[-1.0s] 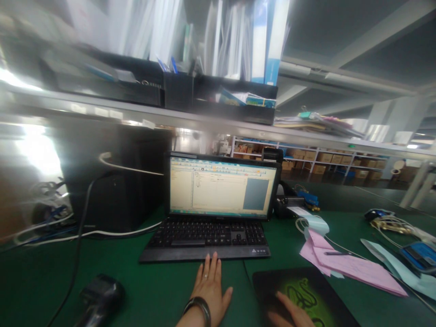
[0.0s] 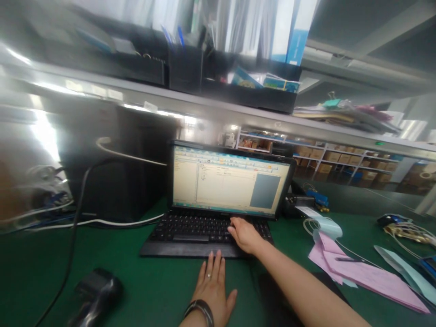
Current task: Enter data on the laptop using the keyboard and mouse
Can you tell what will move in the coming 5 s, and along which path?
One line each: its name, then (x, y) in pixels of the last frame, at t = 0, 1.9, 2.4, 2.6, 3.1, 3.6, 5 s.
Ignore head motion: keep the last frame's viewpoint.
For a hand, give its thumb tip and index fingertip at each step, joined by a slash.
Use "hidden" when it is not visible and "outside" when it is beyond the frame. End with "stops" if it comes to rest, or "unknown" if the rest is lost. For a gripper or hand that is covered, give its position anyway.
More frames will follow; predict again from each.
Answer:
black computer mouse: (279, 307) (279, 307) (279, 307) (279, 307) (279, 307) (279, 307) outside
right hand: (230, 231)/(231, 224) (282, 233)/(274, 236) (281, 234)/(274, 236) (281, 235)/(274, 236) (280, 235)/(274, 235) (265, 234)/(265, 231) outside/(288, 312)

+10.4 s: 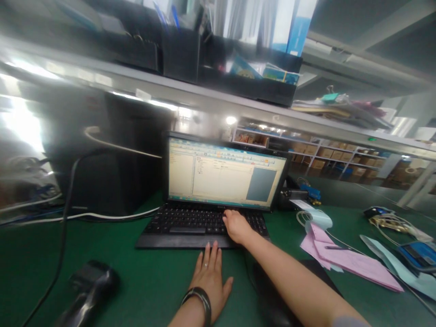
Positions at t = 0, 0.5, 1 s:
right hand: (222, 221)/(224, 214) (245, 220)/(246, 215) (259, 226)/(260, 223)

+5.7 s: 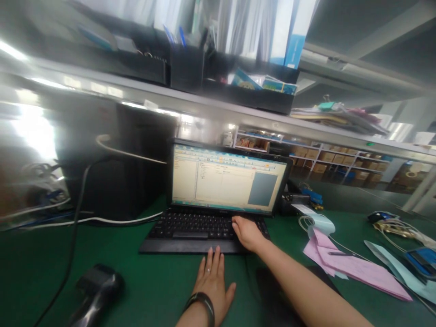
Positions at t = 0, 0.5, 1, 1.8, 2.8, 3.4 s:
black computer mouse: (278, 306) (278, 306) (278, 306) (278, 306) (289, 318) (286, 316)
right hand: (232, 226)/(232, 221) (227, 225)/(230, 221) (269, 226)/(270, 224) (268, 229)/(267, 228) outside/(277, 314) outside/(277, 313)

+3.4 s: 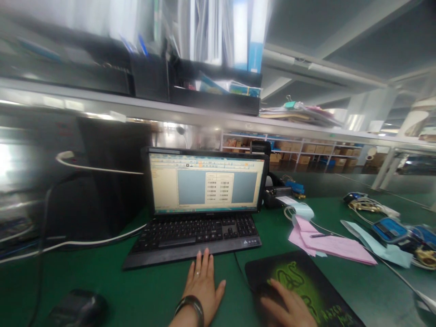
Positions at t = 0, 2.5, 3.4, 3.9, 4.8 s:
right hand: (277, 315)/(265, 300) (270, 312)/(265, 282) (240, 223)/(242, 217) (261, 239)/(259, 235) (280, 315)/(264, 301)

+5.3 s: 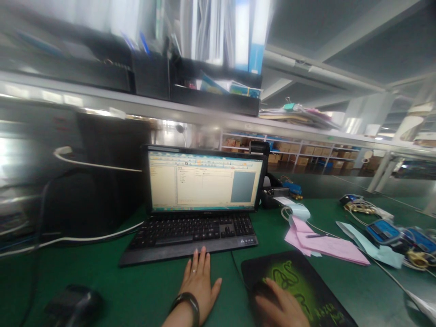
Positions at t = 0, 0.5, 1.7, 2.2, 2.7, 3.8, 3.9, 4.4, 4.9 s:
black computer mouse: (267, 299) (267, 298) (260, 297) hidden hidden (256, 292) stops
right hand: (274, 313)/(260, 298) (274, 314)/(259, 299) (264, 316)/(254, 300) unknown

